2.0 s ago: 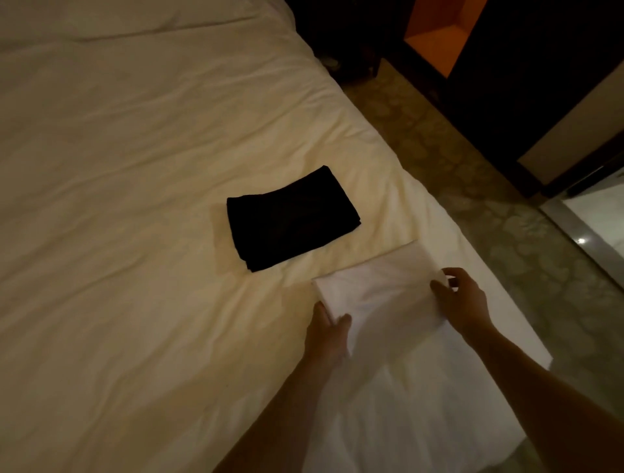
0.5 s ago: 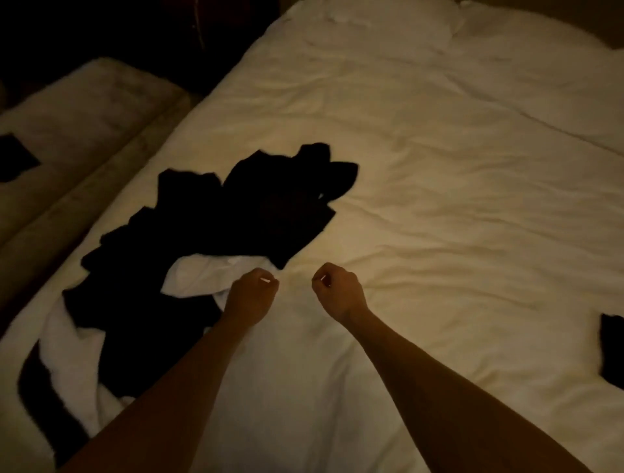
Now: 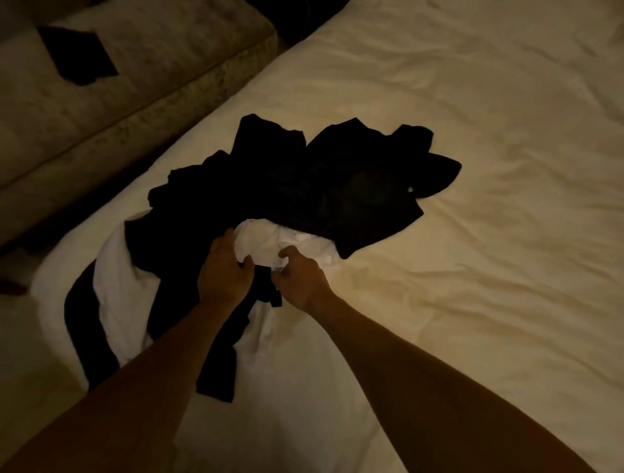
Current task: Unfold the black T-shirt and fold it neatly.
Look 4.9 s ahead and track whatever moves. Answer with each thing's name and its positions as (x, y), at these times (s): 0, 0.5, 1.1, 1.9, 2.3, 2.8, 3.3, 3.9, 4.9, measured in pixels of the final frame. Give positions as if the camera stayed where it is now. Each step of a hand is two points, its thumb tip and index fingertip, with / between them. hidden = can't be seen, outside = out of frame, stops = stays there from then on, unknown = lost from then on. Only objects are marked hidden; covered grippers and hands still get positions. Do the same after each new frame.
black T-shirt with green DESU print: (190, 293) (197, 302) (313, 258) hidden hidden hidden hidden hidden hidden
crumpled white garment: (278, 244) (291, 268) stops
left hand: (248, 255)/(229, 227) (197, 228)/(190, 230) outside unknown
right hand: (272, 271)/(280, 253) (226, 276)/(233, 260) (461, 30)/(419, 41) unknown

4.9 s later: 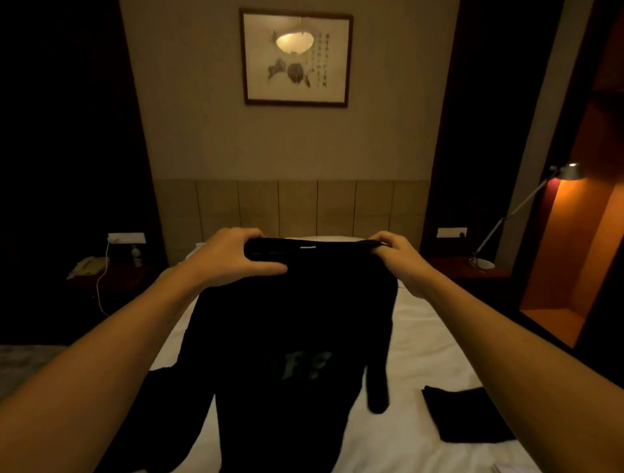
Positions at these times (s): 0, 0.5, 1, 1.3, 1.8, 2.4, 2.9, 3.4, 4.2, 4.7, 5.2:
black T-shirt with green DESU print: (293, 356) (325, 328) (324, 420) outside outside outside outside outside outside outside outside
left hand: (282, 262)/(271, 255) (236, 178)/(251, 189) (213, 218)/(222, 234) (253, 446)/(241, 445) (247, 420)/(252, 417) (264, 398)/(265, 399) (270, 457)/(251, 442) (246, 459)/(234, 468) (203, 472)/(207, 466) outside outside
right hand: (369, 248)/(365, 250) (384, 175)/(390, 199) (417, 201)/(437, 252) (365, 444)/(384, 452) (344, 412)/(361, 432) (335, 400)/(347, 412) (286, 442)/(295, 425) outside (231, 464)/(235, 472) outside/(199, 469) (193, 454)/(197, 434)

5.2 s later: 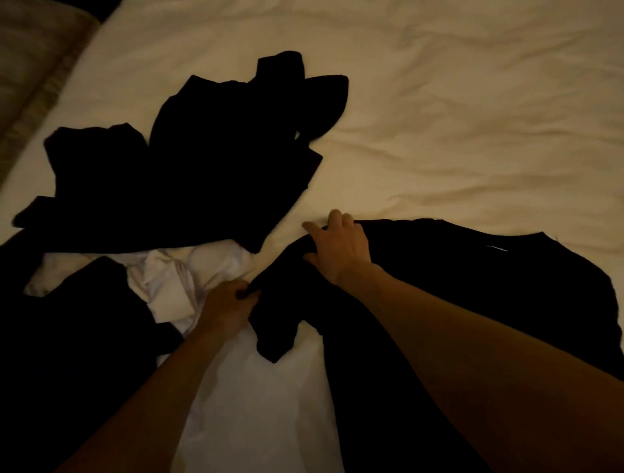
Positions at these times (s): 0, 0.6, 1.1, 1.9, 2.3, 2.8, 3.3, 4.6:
black T-shirt with green DESU print: (458, 375) (444, 362) (458, 382) (469, 384) (504, 399) (510, 403) (475, 410) outside
left hand: (261, 288)/(257, 300) (246, 255)/(248, 250) (249, 245)/(229, 241) (571, 367)/(572, 365) (561, 354)/(561, 356) (566, 353)/(561, 354) (527, 394)/(518, 382) outside
right hand: (304, 250)/(306, 220) (301, 227)/(308, 203) (372, 264)/(383, 237) (586, 365)/(578, 365) outside outside (613, 423)/(623, 412) outside

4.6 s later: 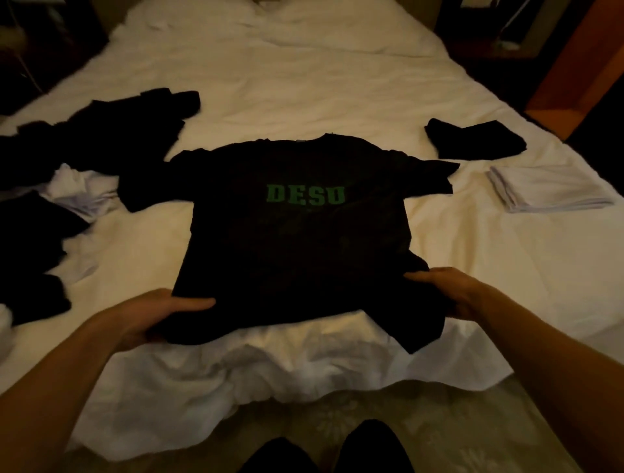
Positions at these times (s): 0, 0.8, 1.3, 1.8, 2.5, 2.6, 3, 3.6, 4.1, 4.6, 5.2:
black T-shirt with green DESU print: (302, 239) (305, 272) (304, 279) (309, 280) (306, 263) (306, 263) (307, 264) (310, 269) (309, 262) (309, 262) (298, 218)
left hand: (219, 312)/(217, 309) (197, 366)/(197, 360) (172, 393)/(159, 361) (155, 403)/(158, 372) (127, 362)/(138, 369) (132, 366)/(142, 370) (140, 390)/(144, 370) (130, 419)/(147, 398) (167, 387)/(173, 391) (162, 222)/(162, 229) (146, 174)/(135, 165)
right hand: (403, 277)/(409, 285) (421, 349)/(420, 347) (439, 375)/(433, 353) (464, 374)/(468, 349) (482, 339)/(482, 335) (483, 336)/(480, 339) (469, 359)/(472, 358) (483, 386)/(472, 380) (459, 360)/(449, 351) (324, 223)/(325, 226) (154, 196)/(157, 204)

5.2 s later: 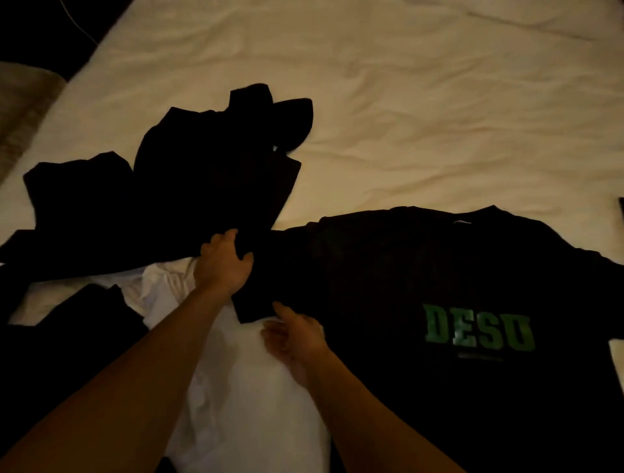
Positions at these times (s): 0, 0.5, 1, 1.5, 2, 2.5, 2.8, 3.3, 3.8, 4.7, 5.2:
black T-shirt with green DESU print: (463, 366) (462, 363) (468, 350) (484, 361) (487, 369) (513, 349) (537, 328) (588, 337) (619, 342) (489, 355) (493, 345)
left hand: (250, 252)/(233, 231) (217, 249)/(221, 242) (278, 207)/(271, 203) (410, 255)/(403, 240) (413, 284)/(400, 247) (558, 262)/(542, 245) outside/(614, 257) outside outside (432, 306)/(421, 267) (461, 285)/(433, 258)
right hand: (272, 308)/(273, 316) (227, 306)/(229, 305) (300, 301)/(294, 302) (422, 303)/(417, 325) (430, 325)/(433, 329) outside outside outside outside (494, 299)/(498, 301) (505, 275)/(507, 273)

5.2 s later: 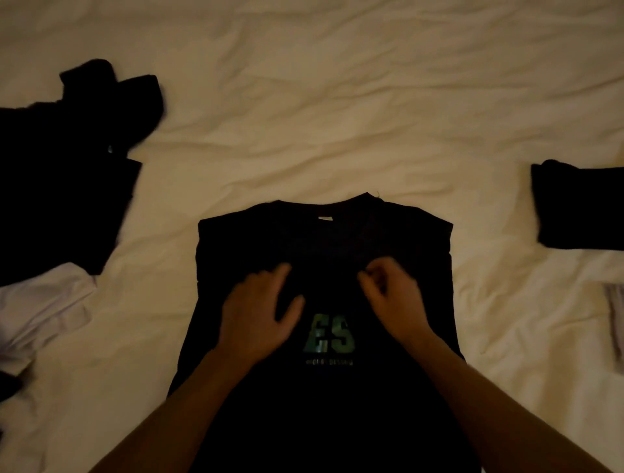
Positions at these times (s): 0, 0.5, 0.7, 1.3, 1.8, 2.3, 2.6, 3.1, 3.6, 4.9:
black T-shirt with green DESU print: (325, 356) (324, 333) (332, 316) (332, 320) (332, 320) (333, 311) (331, 314) (332, 309) (328, 317) (336, 298)
left hand: (298, 294)/(284, 260) (256, 206)/(254, 203) (258, 180)/(255, 178) (323, 289)/(311, 255) (309, 250)/(296, 220) (246, 170)/(240, 181) (285, 181)/(263, 190) (284, 185)/(274, 184) (322, 276)/(314, 242) (290, 173)/(288, 175)
right hand: (360, 275)/(365, 271) (395, 216)/(403, 217) (417, 193)/(423, 197) (354, 286)/(360, 282) (388, 233)/(396, 227) (419, 198)/(426, 202) (399, 195)/(412, 195) (386, 209)/(401, 200) (355, 314)/(362, 297) (419, 179)/(424, 187)

